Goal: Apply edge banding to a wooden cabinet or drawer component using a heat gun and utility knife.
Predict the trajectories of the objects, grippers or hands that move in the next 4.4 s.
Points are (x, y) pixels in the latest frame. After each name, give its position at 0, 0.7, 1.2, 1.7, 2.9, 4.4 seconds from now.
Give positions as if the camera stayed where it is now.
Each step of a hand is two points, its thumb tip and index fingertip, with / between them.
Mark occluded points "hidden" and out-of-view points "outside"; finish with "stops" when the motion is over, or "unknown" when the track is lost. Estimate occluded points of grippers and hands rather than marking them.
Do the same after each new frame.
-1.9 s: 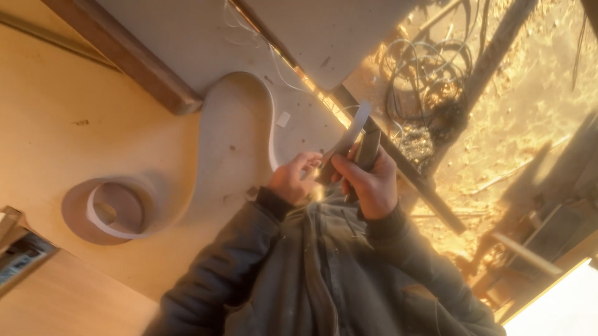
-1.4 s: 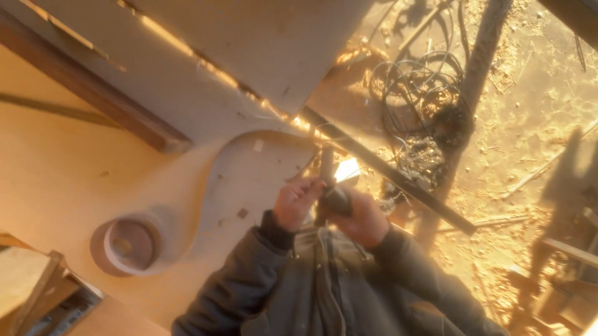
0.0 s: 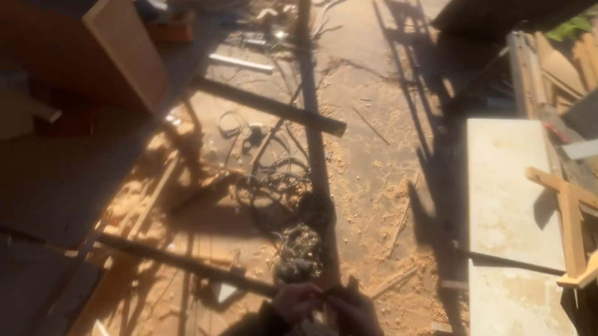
utility knife: hidden (236, 304) (87, 297) (47, 294) (35, 267) (39, 265)
left hand: (321, 305)/(324, 303) (114, 313)/(120, 313) (62, 309)/(65, 311) outside outside outside/(4, 294)
right hand: (331, 302)/(328, 297) (225, 284)/(224, 285) (76, 287)/(82, 290) (32, 291)/(41, 289) (19, 276)/(30, 276) (20, 275)/(36, 275)

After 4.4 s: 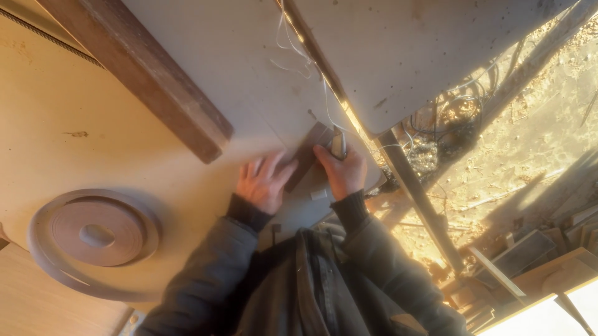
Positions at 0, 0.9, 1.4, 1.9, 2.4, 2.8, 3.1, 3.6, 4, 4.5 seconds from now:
utility knife: (337, 147) (339, 145) (336, 144) (293, 208) (290, 197) (290, 194) (290, 195) (291, 196) (292, 199) (302, 210)
left hand: (276, 179)/(292, 157) (281, 176)/(303, 155) (282, 169)/(301, 157) (288, 178)/(307, 154) (290, 179)/(308, 154) (290, 181)/(309, 155) stops
right hand: (318, 148)/(325, 151) (319, 147)/(323, 149) (318, 147)/(324, 146) (303, 220)/(300, 195) (306, 213)/(294, 188) (306, 213)/(293, 188) (309, 215)/(295, 189) (311, 215)/(295, 190) (312, 216)/(298, 193) (309, 218)/(304, 200)

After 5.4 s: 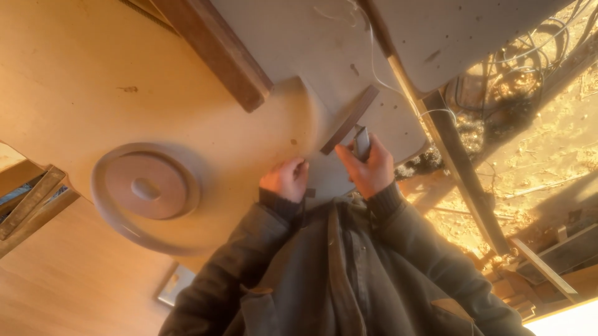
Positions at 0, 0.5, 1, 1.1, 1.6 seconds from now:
utility knife: (361, 147) (352, 163) (349, 179) (354, 174) (453, 153)
roll of brown edge banding: (145, 187) (144, 194) (143, 202) (142, 202) (139, 200)
short strip of brown edge banding: hidden (337, 150) (336, 160) (342, 154) (451, 116)
left hand: (307, 165)/(301, 162) (311, 191)/(317, 189) (316, 213)/(325, 207) (314, 212)/(321, 205) (311, 200)/(320, 189)
right hand: (339, 146)/(353, 149) (328, 163)/(327, 164) (328, 178)/(326, 181) (331, 178)/(328, 179) (411, 152)/(415, 149)

